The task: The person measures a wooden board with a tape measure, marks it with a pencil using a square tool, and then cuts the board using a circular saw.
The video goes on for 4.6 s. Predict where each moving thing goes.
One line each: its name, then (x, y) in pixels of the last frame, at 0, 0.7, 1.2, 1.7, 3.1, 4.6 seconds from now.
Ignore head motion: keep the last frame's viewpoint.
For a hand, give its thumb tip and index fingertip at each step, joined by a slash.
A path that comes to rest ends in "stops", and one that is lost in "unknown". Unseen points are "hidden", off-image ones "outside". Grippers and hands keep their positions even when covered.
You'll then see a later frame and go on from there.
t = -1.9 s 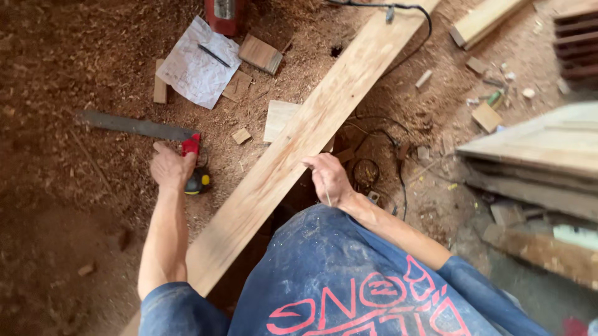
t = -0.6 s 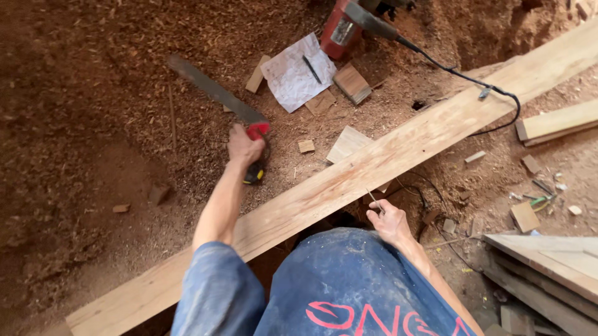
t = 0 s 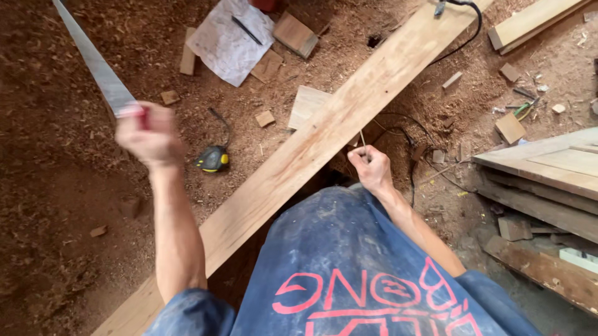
steel try square with red handle: (105, 79) (323, 109) (328, 104) (324, 104) (314, 99) (323, 98)
thin pale pencil: (363, 140) (366, 141) (367, 144) (367, 144) (393, 121) (354, 110)
left hand: (152, 107)/(160, 105) (345, 174)/(329, 154) (338, 186)/(337, 142) (334, 182)/(337, 146) (336, 176)/(339, 139) (337, 175)/(342, 138)
right hand: (350, 155)/(353, 155) (347, 155)/(348, 161) (348, 159)/(351, 166) (349, 159)/(350, 166) (378, 118)/(365, 122) (351, 108)/(348, 105)

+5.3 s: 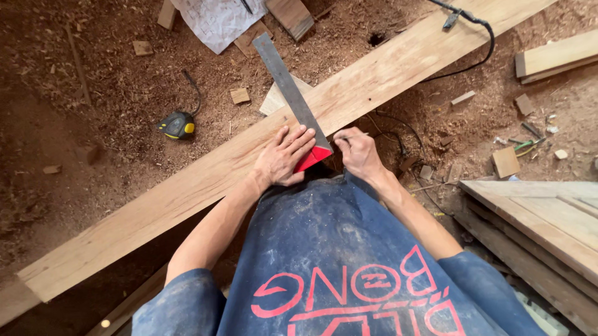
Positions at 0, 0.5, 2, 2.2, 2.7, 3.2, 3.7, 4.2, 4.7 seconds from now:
steel try square with red handle: (294, 97) (212, 96) (118, 88) stops
thin pale pencil: (344, 140) (329, 129) hidden hidden hidden hidden hidden hidden hidden
red circular saw: hidden hidden outside outside outside (524, 34) (539, 198) (415, 172) (380, 159)
long wooden board: (308, 121) (308, 121) (333, 103) (326, 112) (312, 119) (304, 118) (307, 112) (319, 106) (323, 103)
left hand: (303, 176)/(313, 139) (241, 161)/(238, 145) (295, 114)/(276, 118) (295, 116)/(276, 121) (292, 114)/(274, 122) (291, 103)/(274, 119) (288, 99)/(271, 120) (282, 106)/(266, 112) (296, 134)/(265, 116)
right hand: (338, 141)/(336, 139) (335, 120)/(333, 125) outside outside outside (549, 101)/(553, 82) (565, 248)/(578, 233) (441, 214)/(436, 190) (424, 179)/(408, 162)

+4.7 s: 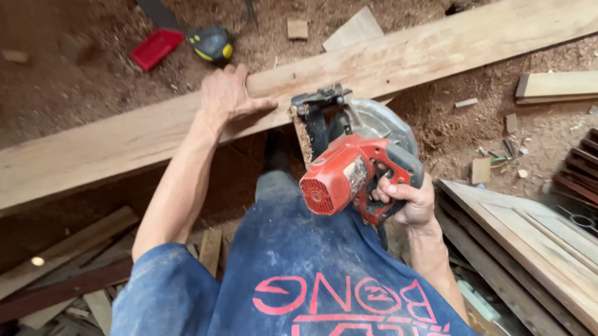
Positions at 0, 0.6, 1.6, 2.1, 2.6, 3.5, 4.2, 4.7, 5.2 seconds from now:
red circular saw: (357, 157) (343, 154) (340, 156) stops
long wooden board: (313, 79) (299, 82) (303, 81) (300, 79) (294, 79) (289, 82) stops
left hand: (275, 105)/(244, 75) (279, 116)/(246, 71) (277, 119)/(244, 73) stops
right hand: (393, 188)/(382, 167) (385, 187)/(380, 170) (379, 190)/(377, 175) (380, 189)/(377, 174) stops

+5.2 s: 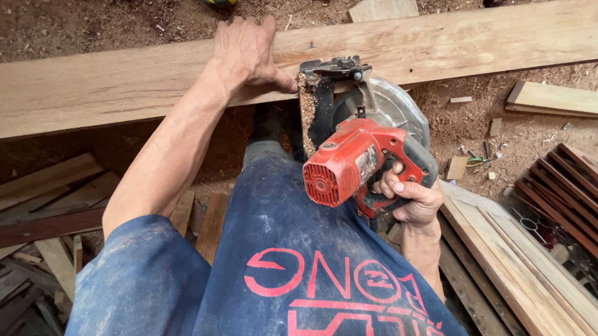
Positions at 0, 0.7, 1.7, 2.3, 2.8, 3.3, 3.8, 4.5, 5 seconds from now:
red circular saw: (364, 142) (364, 140) (364, 136) (364, 133) (364, 131) (365, 129) (365, 125) (363, 119) (361, 115)
long wooden board: (313, 49) (309, 49) (296, 59) (290, 63) (288, 65) (288, 66) (286, 69) stops
right hand: (402, 185)/(400, 169) (403, 183)/(399, 167) (404, 180)/(400, 163) (404, 177)/(401, 161) (404, 175)/(401, 159) (404, 174)/(402, 156) (406, 170)/(402, 152) (405, 164)/(401, 147) (403, 159)/(399, 143)

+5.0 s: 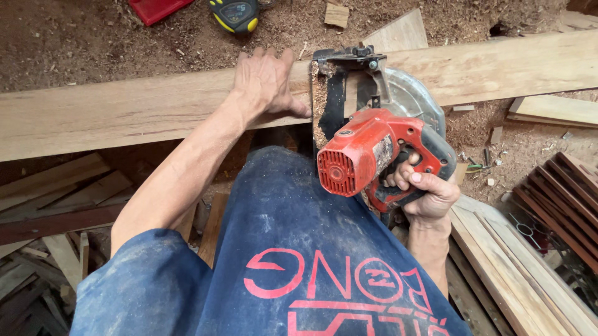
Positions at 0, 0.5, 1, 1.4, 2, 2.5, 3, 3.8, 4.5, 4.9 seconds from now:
red circular saw: (378, 133) (377, 129) (377, 124) (375, 121) (375, 119) (376, 115) (373, 118) (374, 115) (374, 104) (372, 97)
long wooden board: (302, 86) (300, 88) (300, 90) (298, 91) (299, 92) (300, 93) (295, 108) stops
left hand: (309, 118)/(281, 64) (307, 118)/(281, 63) (307, 120)/(282, 63) (306, 122)/(283, 59) (306, 122)/(281, 65) (306, 123)/(283, 64) (298, 95)/(255, 89) (285, 84)/(253, 87) (285, 87)/(252, 92) (282, 86)/(250, 93)
right hand: (419, 175)/(414, 159) (419, 171)/(414, 154) (420, 167)/(414, 149) (419, 164)/(414, 147) (419, 162)/(415, 144) (421, 158)/(417, 140) (416, 158)/(410, 137) (416, 158)/(411, 140) (416, 144)/(408, 121) (415, 136)/(407, 113)

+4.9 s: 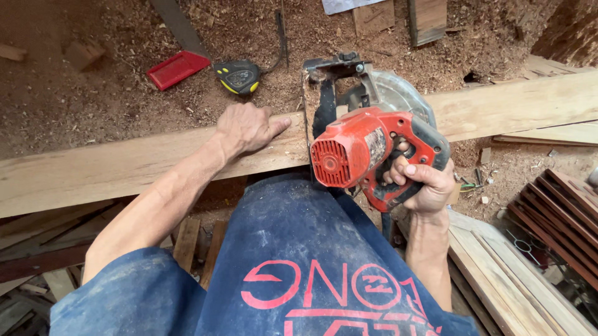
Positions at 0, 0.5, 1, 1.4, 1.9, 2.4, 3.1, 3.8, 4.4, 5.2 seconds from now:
red circular saw: (371, 133) (365, 115) outside outside outside outside hidden hidden hidden hidden
long wooden board: (297, 142) (284, 141) (499, 16) stops
shorter wooden board piece: hidden hidden (154, 194) (235, 150) (232, 129) (234, 117) (370, 218) (356, 225) (405, 197) (502, 176)
left hand: (287, 121)/(258, 127) (278, 119)/(252, 119) (227, 107)/(213, 119) (210, 130)/(217, 148) (199, 120)/(211, 125) (209, 91)/(214, 108) (375, 207)/(372, 181) (368, 224)/(360, 223) (395, 200)/(401, 186) (455, 58)/(490, 19)
right hand: (412, 167)/(403, 146) (403, 154)/(395, 128) outside outside outside outside (362, 215)/(365, 181) (356, 227)/(373, 223) (360, 236)/(354, 222) (484, 193)/(469, 189)

